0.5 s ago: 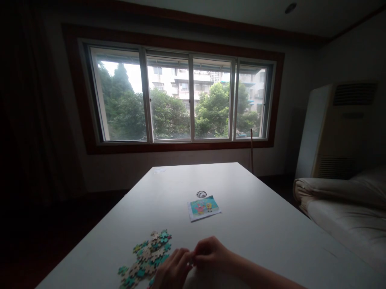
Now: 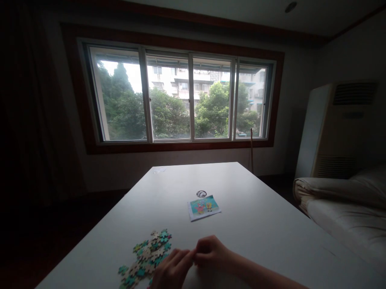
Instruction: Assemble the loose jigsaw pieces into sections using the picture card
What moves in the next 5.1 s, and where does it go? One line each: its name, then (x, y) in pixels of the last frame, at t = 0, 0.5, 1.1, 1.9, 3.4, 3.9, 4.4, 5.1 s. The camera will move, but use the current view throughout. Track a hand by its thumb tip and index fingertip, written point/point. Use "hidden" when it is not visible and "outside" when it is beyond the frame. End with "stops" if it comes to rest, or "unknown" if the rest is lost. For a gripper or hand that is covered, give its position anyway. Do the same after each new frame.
pale green jigsaw piece: hidden hidden (190, 264) hidden (194, 253) (193, 260) (203, 259) hidden
left hand: (188, 260)/(197, 253) (189, 259)/(196, 254) (194, 264)/(195, 263) (193, 262)/(195, 260) (195, 263)/(195, 251) (194, 264)/(196, 256) (177, 254)/(182, 244) (167, 249)/(177, 241)
right hand: (192, 260)/(196, 262) (193, 255)/(197, 257) (193, 264)/(194, 264) (192, 259)/(196, 260) (193, 262)/(199, 260) (192, 257)/(196, 260) (202, 254)/(204, 256) (210, 235)/(208, 236)

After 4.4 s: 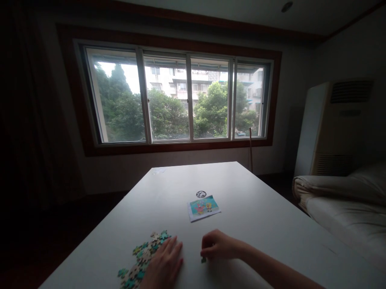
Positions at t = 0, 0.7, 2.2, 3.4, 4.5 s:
left hand: (177, 256)/(182, 245) (167, 251)/(177, 242) stops
right hand: (202, 255)/(205, 257) (210, 235)/(208, 237) (209, 238)/(206, 237) (205, 244)/(205, 237) (205, 243)/(205, 238)

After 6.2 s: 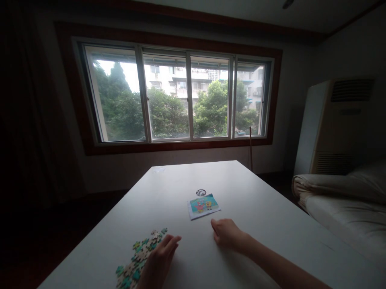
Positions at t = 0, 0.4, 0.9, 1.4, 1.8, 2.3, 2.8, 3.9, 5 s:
left hand: (177, 244)/(181, 240) (184, 247)/(186, 238) (194, 262)/(196, 255) (187, 262)/(200, 246) (189, 257)/(194, 255) (191, 256)/(193, 249) (193, 259)/(189, 256) (190, 255)/(190, 251) (193, 258)/(189, 254)
right hand: (218, 234)/(214, 231) (212, 227)/(211, 227) (191, 261)/(195, 260) (192, 259)/(193, 258) (190, 261)/(190, 254) (193, 254)/(196, 252) (192, 252)/(197, 253) (192, 253)/(195, 247) (191, 255)/(192, 254)

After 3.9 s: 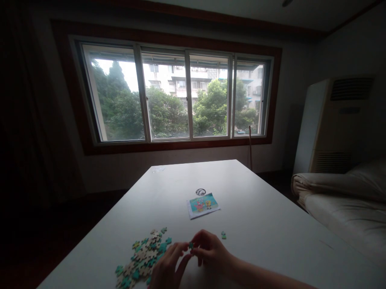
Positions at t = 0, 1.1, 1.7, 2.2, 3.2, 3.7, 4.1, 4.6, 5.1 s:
teal jigsaw piece: (191, 246) (191, 253) (190, 257) (190, 258) (191, 235) (192, 241) (193, 240) hidden hidden
left hand: (190, 254)/(189, 250) (192, 257)/(189, 253) (192, 258)/(193, 256) (190, 259)/(191, 258) (168, 243)/(170, 229) (167, 244)/(170, 232) (166, 243)/(174, 239) (165, 244)/(174, 244) (165, 245)/(174, 248)
right hand: (191, 253)/(194, 246) (190, 255)/(192, 253) (190, 255)/(197, 249) (192, 259)/(194, 254) (194, 264)/(188, 245) (197, 256)/(190, 249) (195, 262)/(191, 251) (193, 265)/(188, 255) (193, 265)/(188, 255)

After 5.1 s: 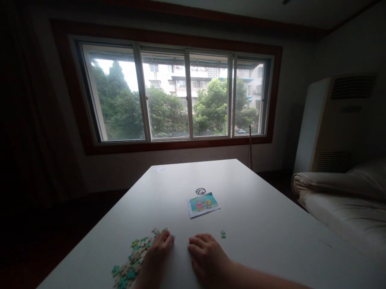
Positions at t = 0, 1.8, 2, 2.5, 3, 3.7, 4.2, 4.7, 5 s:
dark green jigsaw piece: hidden hidden hidden hidden (192, 252) (197, 238) (197, 242) (196, 245) (193, 248)
right hand: (192, 265)/(187, 254) (193, 260)/(197, 269) (192, 254)/(195, 263) (191, 253)/(194, 257) (190, 254)/(195, 259) (198, 236)/(199, 239) (201, 247)/(193, 242) (199, 247)/(193, 246) (200, 249)/(192, 249)

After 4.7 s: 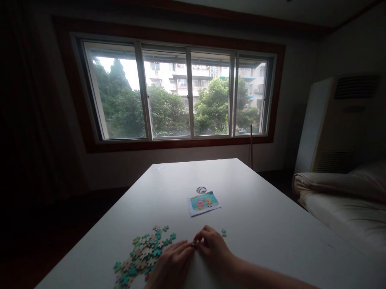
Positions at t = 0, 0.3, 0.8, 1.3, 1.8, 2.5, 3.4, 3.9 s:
left hand: (187, 255)/(197, 252) (173, 246)/(180, 231) (161, 244)/(173, 239) (162, 243)/(172, 240) (162, 240)/(175, 234) (181, 258)/(194, 255) (188, 257)/(193, 247) (187, 255)/(186, 258)
right hand: (200, 245)/(194, 243) (201, 246)/(193, 246) (201, 248)/(192, 247) (194, 256)/(185, 251) (189, 269)/(185, 257) (191, 254)/(186, 252) (191, 255)/(190, 246) (193, 256)/(193, 256)

